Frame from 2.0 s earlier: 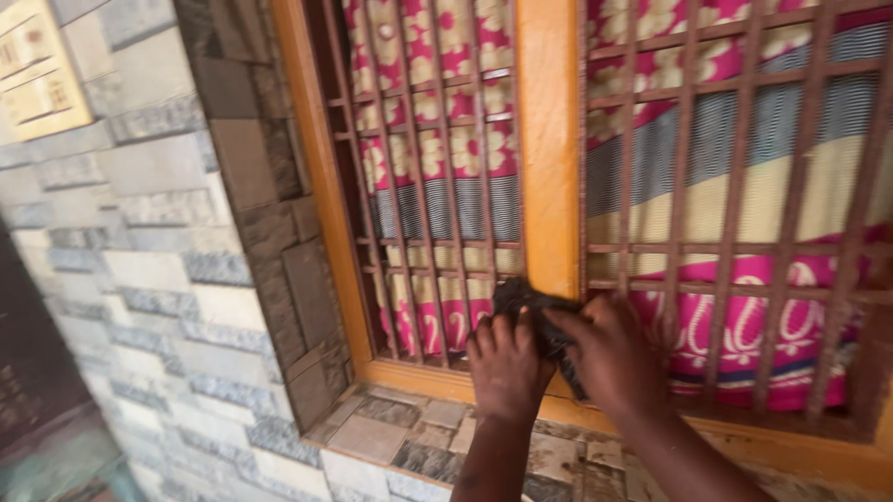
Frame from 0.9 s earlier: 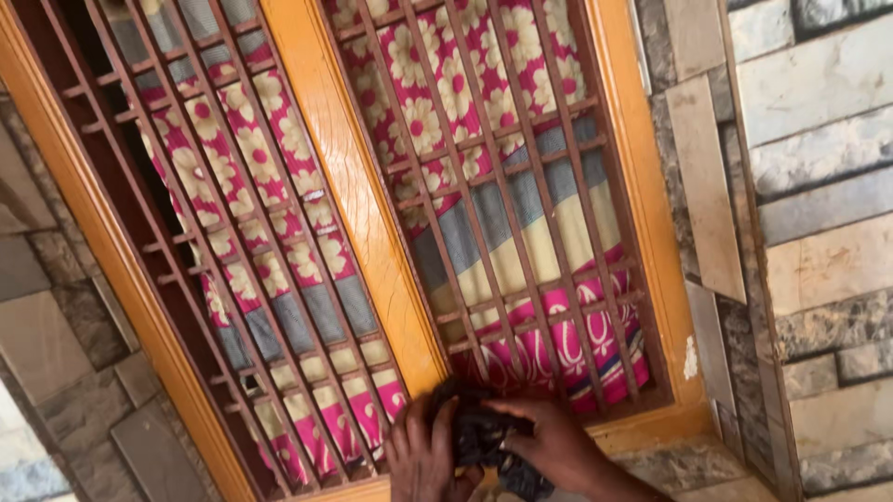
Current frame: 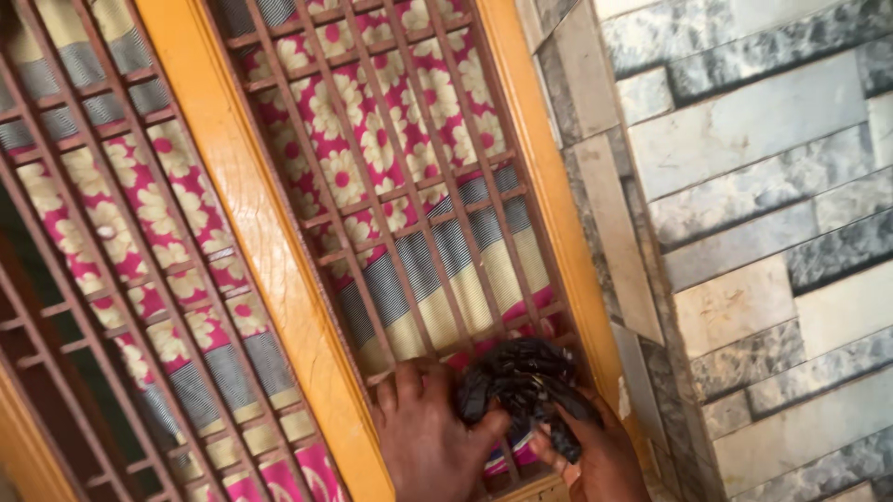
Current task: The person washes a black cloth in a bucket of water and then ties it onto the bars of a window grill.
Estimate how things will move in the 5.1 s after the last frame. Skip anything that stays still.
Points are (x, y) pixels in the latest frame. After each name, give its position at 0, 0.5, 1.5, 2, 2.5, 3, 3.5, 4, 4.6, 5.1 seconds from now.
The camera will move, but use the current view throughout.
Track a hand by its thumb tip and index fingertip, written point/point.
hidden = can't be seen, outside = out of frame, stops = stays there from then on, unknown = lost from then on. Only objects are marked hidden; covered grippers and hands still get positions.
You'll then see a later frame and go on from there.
black cloth: (522, 388) (576, 240) (552, 228) (553, 256) (568, 263) (578, 279) (586, 313) (595, 336) (605, 365) (522, 236)
left hand: (493, 416)/(449, 374) (542, 274)/(538, 271) (557, 292)/(551, 222) (557, 311)/(550, 251) (568, 311)/(572, 253) (580, 337)/(583, 276) (588, 361)/(592, 307) (607, 378)/(604, 333) (629, 397)/(623, 375) (534, 305)/(530, 231)
right hand: (563, 403)/(559, 385) (557, 295)/(601, 222) (522, 289)/(549, 221) (535, 312)/(543, 285) (555, 323)/(568, 282) (572, 343)/(580, 306) (585, 376)/(589, 344) (585, 396)/(593, 371) (604, 415)/(608, 396) (520, 298)/(522, 241)

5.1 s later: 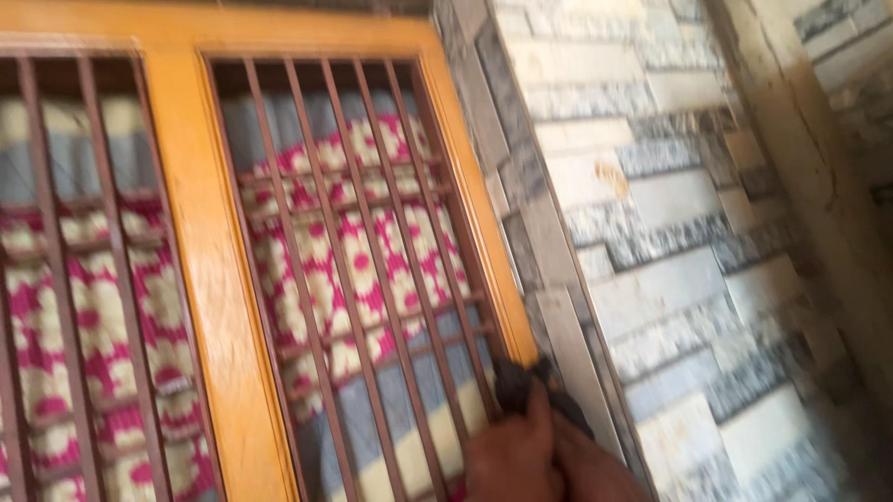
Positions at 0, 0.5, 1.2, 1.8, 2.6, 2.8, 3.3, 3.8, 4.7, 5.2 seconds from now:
black cloth: (527, 390) (470, 225) (473, 255) (469, 302) (444, 149) (417, 91) (395, 35) (400, 52) (421, 107) (343, 91)
left hand: (544, 467)/(530, 385) (458, 277)/(454, 217) (469, 301)/(463, 256) (485, 342)/(476, 303) (435, 211)/(407, 133) (405, 155)/(382, 89) (397, 145)/(374, 71) (410, 149)/(378, 76) (464, 195)/(405, 129) (376, 169)/(323, 81)
right hand: (536, 458)/(528, 395) (456, 286)/(462, 230) (463, 319)/(463, 303) (470, 360)/(484, 342) (447, 221)/(431, 151) (421, 159)/(408, 90) (390, 96)/(385, 46) (403, 137)/(393, 93) (417, 146)/(423, 144) (369, 127)/(341, 85)

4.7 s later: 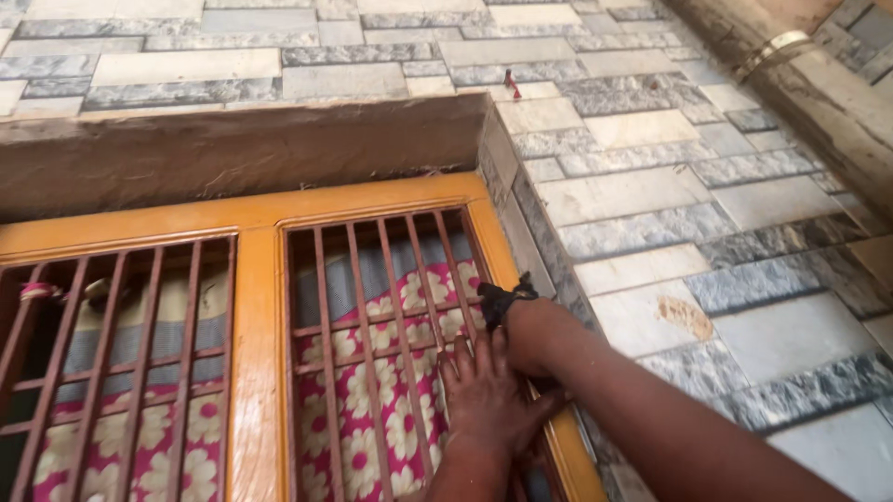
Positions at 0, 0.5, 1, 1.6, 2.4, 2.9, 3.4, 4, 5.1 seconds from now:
black cloth: (505, 301) (420, 307) (341, 270) (327, 262) (332, 277) (332, 274) (337, 275) (334, 283) (346, 316)
left hand: (569, 398)/(491, 327) (461, 378)/(403, 302) (356, 334)/(316, 281) (325, 309)/(302, 263) (326, 297)/(315, 256) (326, 289)/(315, 254) (330, 294)/(320, 258) (330, 304)/(312, 274) (342, 340)/(323, 310)
right hand: (505, 344)/(515, 337) (446, 339)/(420, 301) (353, 312)/(334, 271) (336, 289)/(323, 254) (333, 307)/(328, 273) (344, 277)/(327, 261) (346, 288)/(335, 262) (347, 294)/(332, 277) (360, 326)/(342, 310)

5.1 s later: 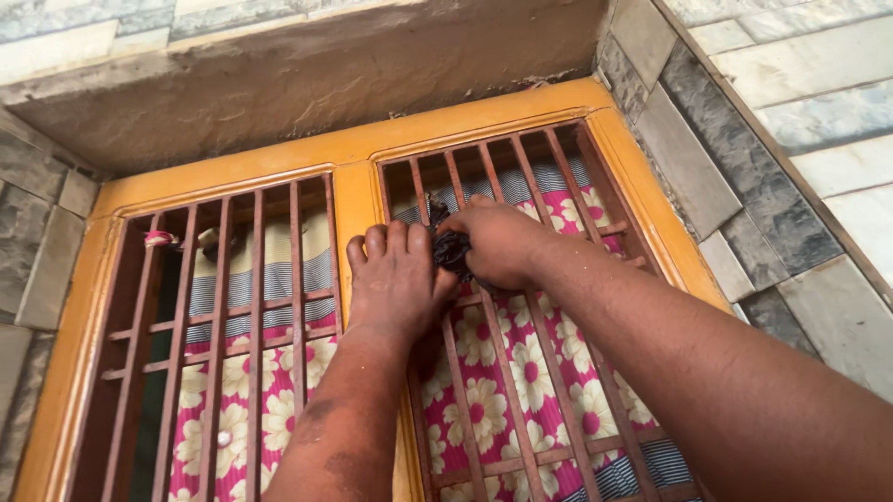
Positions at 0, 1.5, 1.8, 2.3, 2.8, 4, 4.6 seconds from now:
black cloth: (448, 243) (470, 269) (472, 276) (480, 304) (488, 326) (485, 354) (493, 402)
left hand: (447, 273)/(418, 236) (467, 316)/(439, 238) (472, 329)/(447, 257) (473, 345)/(445, 279) (476, 378)/(430, 301) (478, 400)/(444, 331) (466, 448)/(449, 384)
right hand: (469, 253)/(442, 235) (503, 291)/(469, 239) (505, 294)/(476, 262) (499, 318)/(473, 295) (501, 331)/(463, 306) (515, 365)/(487, 335) (526, 406)/(497, 375)

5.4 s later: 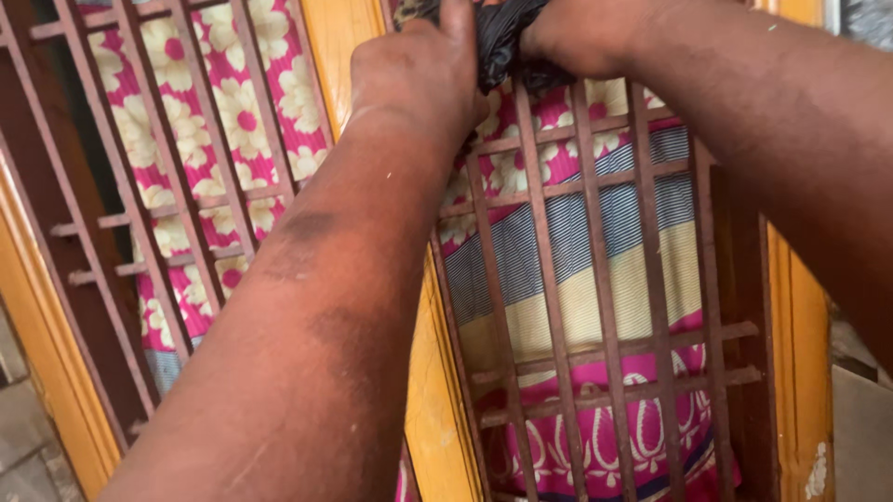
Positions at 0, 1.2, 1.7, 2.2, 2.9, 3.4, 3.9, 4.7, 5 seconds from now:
black cloth: (502, 39) (515, 151) (513, 110) (518, 170) (547, 225) (558, 236) (550, 200) (576, 291) (594, 360)
left hand: (482, 99)/outside (494, 197)/(462, 128) (491, 150)/(464, 102) (504, 193)/(483, 168) (523, 283)/(495, 205) (522, 271)/(479, 197) (547, 275)/(506, 182) (564, 333)/(534, 257) (553, 381)/(530, 313)
right hand: (522, 40)/(543, 49) (550, 167)/(523, 136) (553, 124)/(550, 111) (535, 151)/(557, 156) (580, 248)/(545, 215) (595, 231)/(573, 170) (580, 227)/(551, 171) (589, 316)/(570, 272) (580, 363)/(576, 333)

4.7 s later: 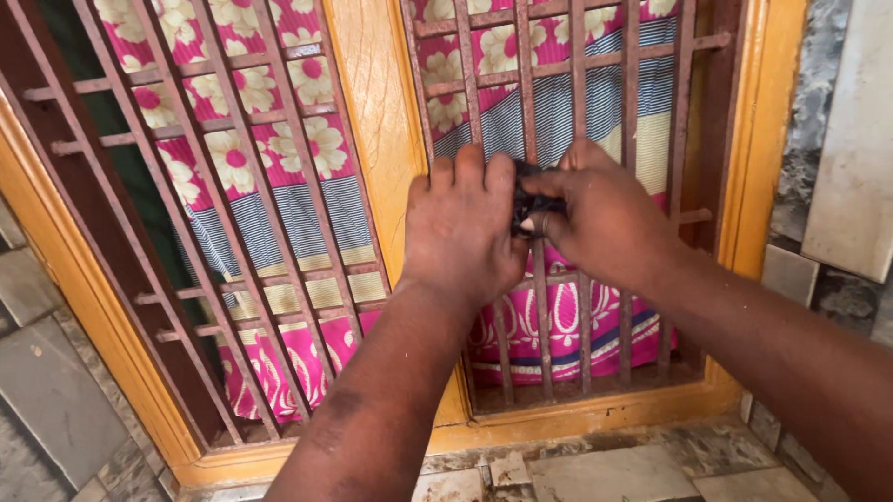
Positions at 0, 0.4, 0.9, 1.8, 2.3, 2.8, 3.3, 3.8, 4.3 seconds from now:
black cloth: (530, 201) (537, 259) (531, 220) (538, 296) (529, 310) (524, 328) (523, 353) (527, 371) (524, 384)
left hand: (516, 236)/(497, 169) (502, 275)/(489, 219) (515, 282)/(492, 195) (504, 324)/(503, 301) (512, 359)/(495, 292) (504, 365)/(497, 324) (511, 393)/(499, 352) (528, 424)/(499, 359) (528, 429)/(497, 366)
right hand: (539, 222)/(528, 183) (526, 261)/(526, 236) (533, 256)/(524, 193) (551, 326)/(534, 289) (547, 343)/(535, 303) (543, 356)/(532, 324) (542, 379)/(532, 347) (539, 403)/(528, 360) (537, 414)/(530, 364)

